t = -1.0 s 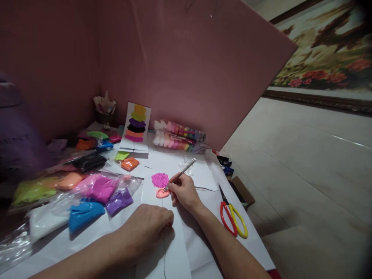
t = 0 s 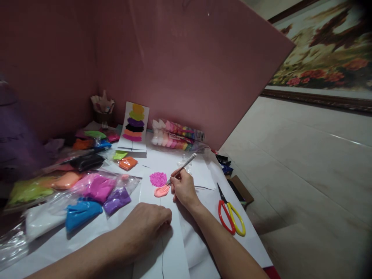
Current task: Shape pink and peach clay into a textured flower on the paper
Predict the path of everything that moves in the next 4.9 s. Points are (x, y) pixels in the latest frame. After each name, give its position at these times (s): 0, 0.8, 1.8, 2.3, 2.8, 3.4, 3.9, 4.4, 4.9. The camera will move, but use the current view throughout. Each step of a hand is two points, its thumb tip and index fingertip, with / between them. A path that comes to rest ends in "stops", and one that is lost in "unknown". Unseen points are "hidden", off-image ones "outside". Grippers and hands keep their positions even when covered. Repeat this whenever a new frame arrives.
metal fork: (181, 169) (183, 176) (182, 177) (184, 175) (191, 173) (189, 173) (184, 176) (185, 175) (189, 173)
right hand: (172, 178)/(172, 176) (170, 182)/(173, 182) (171, 189)/(171, 185) (175, 187)/(175, 182) (180, 179)/(180, 179) (178, 179)/(179, 179) (176, 186)/(174, 184) (176, 185)/(176, 182) (179, 180)/(180, 178)

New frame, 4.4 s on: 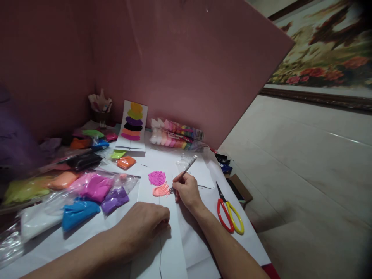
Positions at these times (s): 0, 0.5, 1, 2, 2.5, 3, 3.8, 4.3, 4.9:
metal fork: (183, 174) (188, 172) (185, 173) (139, 174) (139, 174) (140, 177) (144, 173) (146, 171) (137, 167)
left hand: (159, 223)/(161, 232) (159, 223)/(161, 231) (159, 223)/(162, 231) (158, 182)/(158, 192) (155, 178)/(148, 195) (156, 182)/(156, 190) (155, 181)/(153, 188) (153, 178)/(151, 185) (152, 173)/(151, 179)
right hand: (175, 184)/(175, 181) (177, 179)/(178, 177) (172, 179)/(174, 179) (158, 191)/(156, 207) (173, 172)/(168, 185) (169, 175)/(171, 194) (161, 184)/(171, 204) (160, 185)/(167, 205) (165, 179)/(177, 196)

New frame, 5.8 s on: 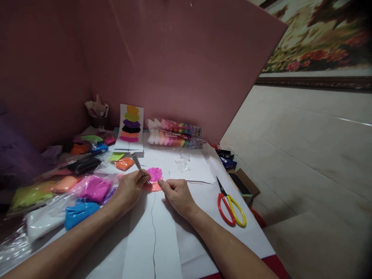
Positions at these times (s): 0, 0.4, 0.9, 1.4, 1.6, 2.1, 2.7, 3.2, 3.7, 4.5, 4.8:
metal fork: (140, 170) (140, 169) (140, 167) (133, 166) (137, 168) (140, 170) (138, 167) (140, 168) (130, 166) (139, 174) (138, 171)
left hand: (150, 175)/(150, 181) (148, 174)/(147, 180) (145, 173)/(145, 179) (142, 168)/(144, 170) (149, 172)/(150, 175) (150, 175)/(151, 179) (144, 172)/(145, 178) (141, 174)/(143, 177) (142, 170)/(143, 174) (150, 179)/(152, 183) (146, 179)/(148, 185)
right hand: (159, 182)/(173, 197) (148, 200)/(164, 208) (148, 200)/(164, 208) (148, 201)/(165, 208) (149, 201)/(164, 209) (148, 200)/(163, 209) (148, 200)/(165, 208) (148, 200)/(164, 209) (153, 187)/(162, 204) stops

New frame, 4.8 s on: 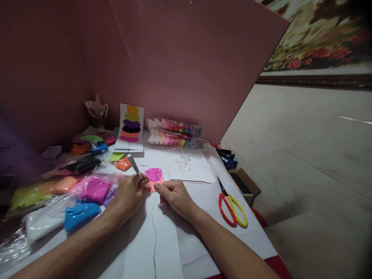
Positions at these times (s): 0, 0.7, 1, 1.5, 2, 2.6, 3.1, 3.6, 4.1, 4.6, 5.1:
metal fork: (138, 171) (135, 169) (133, 169) (140, 173) (136, 171) (134, 170) (134, 170) (134, 169) (135, 171) (131, 167) (134, 169)
left hand: (146, 180)/(148, 185) (139, 174)/(139, 182) (142, 173)/(144, 178) (150, 180)/(151, 184) (144, 177)/(145, 183) (139, 176)/(140, 182) (142, 176)/(142, 181) (139, 174)/(139, 181) (142, 175)/(142, 182) (137, 173)/(139, 177) (140, 174)/(141, 180)

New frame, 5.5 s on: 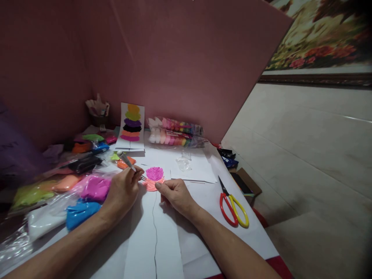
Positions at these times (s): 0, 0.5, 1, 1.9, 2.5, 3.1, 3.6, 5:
metal fork: (132, 167) (139, 171) (138, 170) (139, 171) (141, 171) (135, 168) stops
left hand: (141, 172)/(142, 176) (146, 176)/(146, 183) (146, 174)/(147, 180) (150, 178)/(150, 183) (149, 177)/(149, 184) (139, 175)/(140, 181) (142, 174)/(142, 180) (139, 172)/(141, 177)

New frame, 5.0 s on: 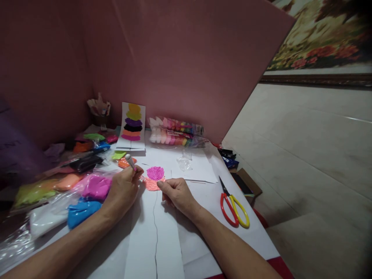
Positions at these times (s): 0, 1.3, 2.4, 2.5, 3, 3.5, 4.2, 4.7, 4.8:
metal fork: (135, 168) (136, 167) (131, 166) (135, 168) (140, 170) (137, 170) (136, 167) (142, 181) (142, 181)
left hand: (140, 171)/(142, 176) (141, 172)/(142, 179) (140, 171)/(142, 175) (143, 173)/(144, 178) (146, 177)/(147, 184) (143, 176)/(144, 183) (140, 176)/(141, 183) (155, 185)/(163, 185) (154, 184)/(163, 181)
right hand: (157, 181)/(164, 200) (156, 182)/(164, 201) (159, 180)/(164, 199) (158, 180)/(164, 198) (158, 180)/(164, 199) (157, 181)/(164, 199) (158, 180)/(164, 199) (158, 187)/(153, 190) (157, 187)/(154, 194)

